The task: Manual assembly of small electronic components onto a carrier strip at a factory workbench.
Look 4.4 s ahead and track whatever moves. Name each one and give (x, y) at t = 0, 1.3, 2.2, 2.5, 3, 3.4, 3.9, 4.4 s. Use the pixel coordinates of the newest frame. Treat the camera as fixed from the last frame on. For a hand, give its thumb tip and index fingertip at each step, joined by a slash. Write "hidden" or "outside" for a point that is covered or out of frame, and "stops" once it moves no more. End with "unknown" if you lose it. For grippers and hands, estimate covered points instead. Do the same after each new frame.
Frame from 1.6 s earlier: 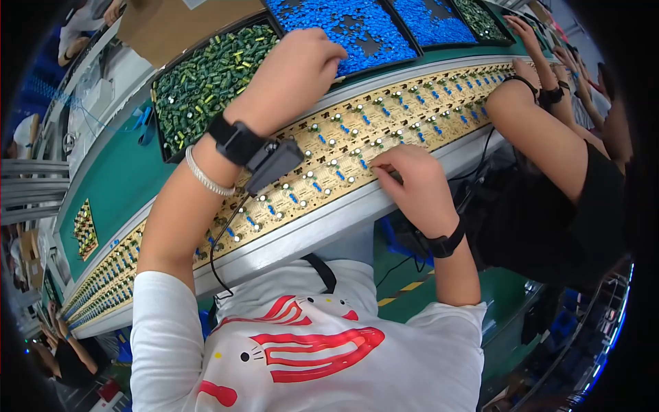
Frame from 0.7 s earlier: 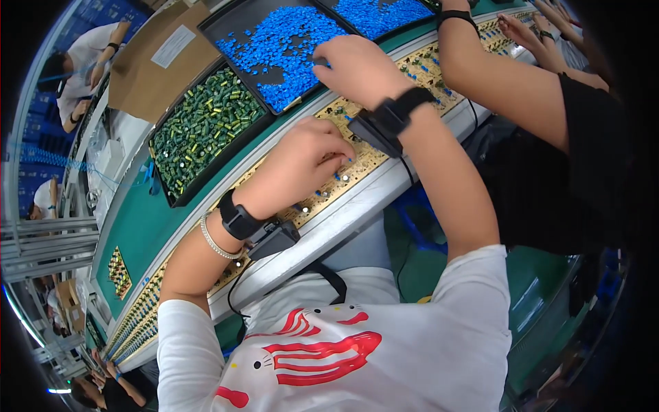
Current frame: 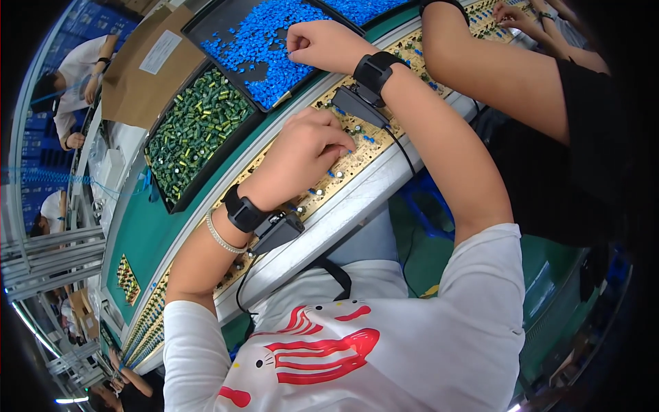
small blue disc capacitor: (288, 55) (352, 155) hidden hidden hidden hidden hidden hidden
green cylindrical capacitor: hidden hidden (237, 139) (269, 151) (323, 139) (322, 135) (316, 138) hidden
left hand: (339, 153)/(349, 148) (205, 140)/(198, 116) (229, 146)/(231, 138) (261, 157)/(269, 145) (319, 144)/(328, 135) (314, 141)/(324, 132) (308, 143)/(316, 135) (316, 149)/(320, 142)
right hand: (290, 57)/(292, 51) (364, 157)/(358, 150) (363, 155)/(358, 150) (354, 160)/(352, 155) (238, 97)/(239, 83) (245, 107)/(235, 101) (249, 99)/(247, 99) (216, 97)/(215, 97)

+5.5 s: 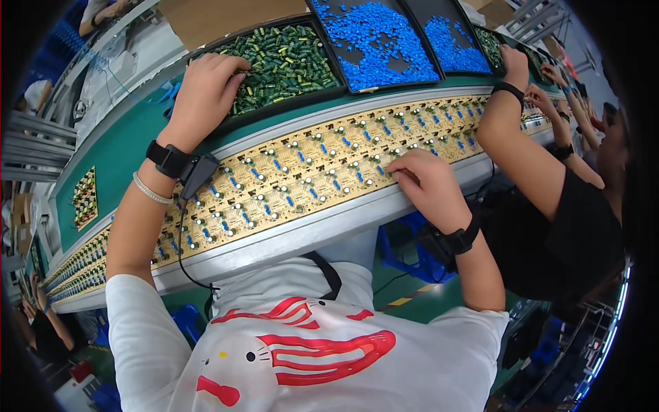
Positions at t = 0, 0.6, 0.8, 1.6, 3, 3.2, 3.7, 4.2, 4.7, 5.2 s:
green cylindrical capacitor: (245, 72) (279, 97) (309, 126) (359, 151) hidden hidden hidden hidden hidden hidden
green cylindrical capacitor: hidden hidden hidden hidden hidden hidden (308, 30) (409, 166) (399, 173) (392, 174)
left hand: (240, 75)/(245, 67) (272, 101)/(286, 94) (302, 130)/(317, 112) (352, 154)/(364, 150) (369, 134)/(377, 132) (373, 138)/(380, 138) (374, 144)/(395, 138) (246, 88)/(248, 73) (244, 85)/(247, 82) (271, 104)/(282, 97)
right hand: (403, 175)/(393, 170) (401, 179)/(390, 160) (398, 177)/(386, 166) (342, 70)/(334, 61) (320, 47)/(314, 46) (316, 47)/(304, 42) (320, 31)/(316, 25) (417, 172)/(409, 165) (405, 176)/(403, 168) (398, 176)/(399, 173)

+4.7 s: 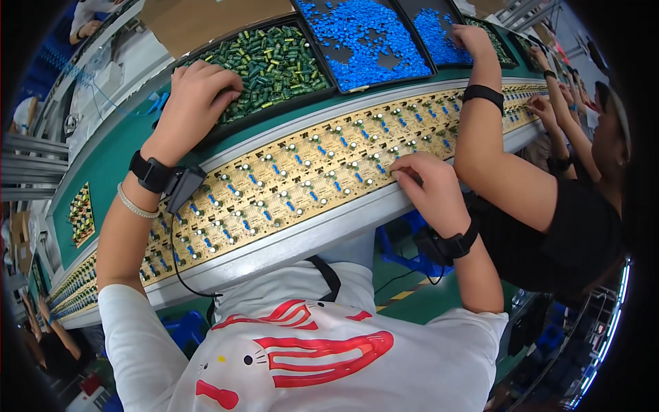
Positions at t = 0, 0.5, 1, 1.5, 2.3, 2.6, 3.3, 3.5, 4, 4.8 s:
green cylindrical capacitor: hidden (271, 106) (319, 150) (324, 151) (371, 133) (378, 134) hidden hidden hidden hidden
green cylindrical capacitor: hidden hidden hidden hidden hidden hidden (366, 43) (379, 85) (397, 170) (391, 169)
left hand: (230, 92)/(234, 89) (259, 110)/(270, 102) (313, 156)/(320, 145) (319, 152)/(331, 148) (362, 131)/(368, 127) (370, 134)/(379, 127) (364, 142)/(380, 140) (348, 129)/(363, 123) (229, 94)/(231, 79) (288, 113)/(300, 97)
right hand: (400, 175)/(398, 167) (393, 176)/(394, 172) (387, 176)/(390, 172) (373, 132)/(378, 112) (303, 72)/(301, 69) (284, 34)/(285, 30) (375, 45)/(375, 42) (407, 104)/(403, 98) (405, 172)/(399, 165) (400, 172)/(389, 163)

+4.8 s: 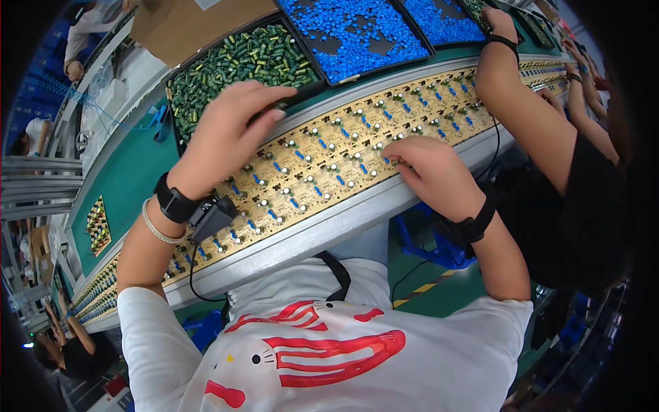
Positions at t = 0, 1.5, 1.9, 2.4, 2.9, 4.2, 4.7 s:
green cylindrical capacitor: (281, 106) (381, 123) (382, 120) hidden hidden hidden hidden
left hand: (277, 113)/(288, 96) (374, 120)/(385, 119) (372, 119)/(383, 116) (378, 121)/(387, 119) (381, 131)/(388, 129) (344, 55)/(348, 53) (346, 60)/(352, 59)
right hand: (403, 164)/(390, 154) (293, 78)/(286, 69) (292, 69)/(287, 63) (293, 77)/(290, 67) (282, 37)/(278, 32) (411, 156)/(412, 153) (408, 155)/(409, 152)

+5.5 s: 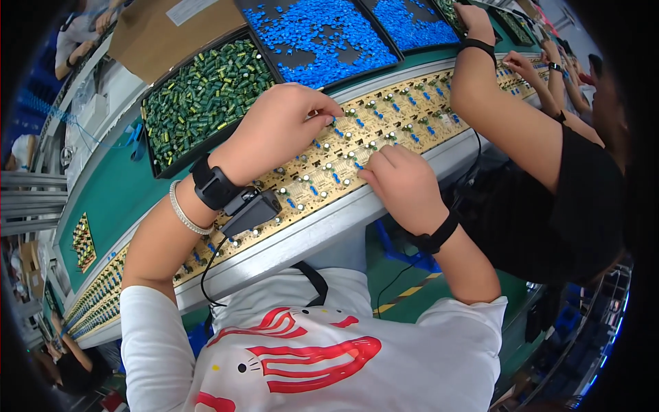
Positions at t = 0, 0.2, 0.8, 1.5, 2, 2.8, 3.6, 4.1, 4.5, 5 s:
small blue disc capacitor: hidden hidden hidden (347, 38) (361, 80) (380, 157) hidden hidden hidden hidden
green cylindrical capacitor: hidden hidden hidden hidden hidden hidden (191, 108) (207, 151) (266, 146) (351, 132)
green cylindrical capacitor: hidden hidden hidden hidden hidden hidden hidden hidden (279, 52) (391, 176)
left hand: (327, 121)/(335, 114) (332, 127)/(339, 120) (362, 150)/(370, 149) (361, 156)/(366, 160) (348, 156)/(358, 145) (202, 115)/(204, 103) (184, 117)/(190, 101) (202, 159)/(205, 147) (260, 153)/(265, 142) (345, 134)/(351, 128)
right hand: (365, 174)/(378, 173) (367, 158)/(376, 153) (333, 65)/(337, 62) (345, 39)/(348, 37) (415, 94)/(416, 86) (386, 160)/(385, 154) (370, 156)/(376, 145) (242, 89)/(238, 86) (286, 56)/(285, 49) (395, 174)/(396, 169)

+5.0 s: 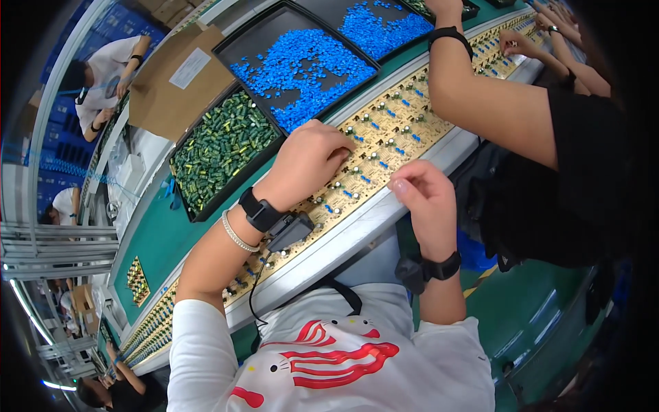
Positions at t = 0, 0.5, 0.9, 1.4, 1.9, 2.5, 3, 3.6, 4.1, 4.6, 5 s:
green cylindrical capacitor: (390, 185) (399, 190) (393, 176) (380, 175) (380, 176) hidden hidden hidden hidden hidden hidden
green cylindrical capacitor: hidden hidden hidden hidden (235, 172) (256, 197) (262, 209) (290, 201) (352, 142) (355, 141) hidden
green cylindrical capacitor: hidden hidden hidden hidden hidden hidden hidden (261, 101) (385, 186) (405, 192) (405, 186)
left hand: (346, 155)/(350, 148) (341, 159)/(351, 154) (271, 138)/(273, 125) (220, 160)/(219, 155) (234, 177)/(228, 172) (248, 206)/(258, 191) (252, 214)/(263, 207) (281, 197)/(293, 190) (347, 149)/(357, 137) (348, 149)/(361, 135) (351, 150)/(363, 139)
right hand: (393, 183)/(393, 178) (401, 194)/(401, 185) (402, 180)/(396, 167) (388, 176)/(385, 170) (386, 178)/(385, 172) (357, 170)/(363, 162) (244, 149)/(243, 150) (266, 109)/(268, 102) (390, 190)/(385, 180) (408, 196)/(405, 186) (405, 190)/(403, 181)

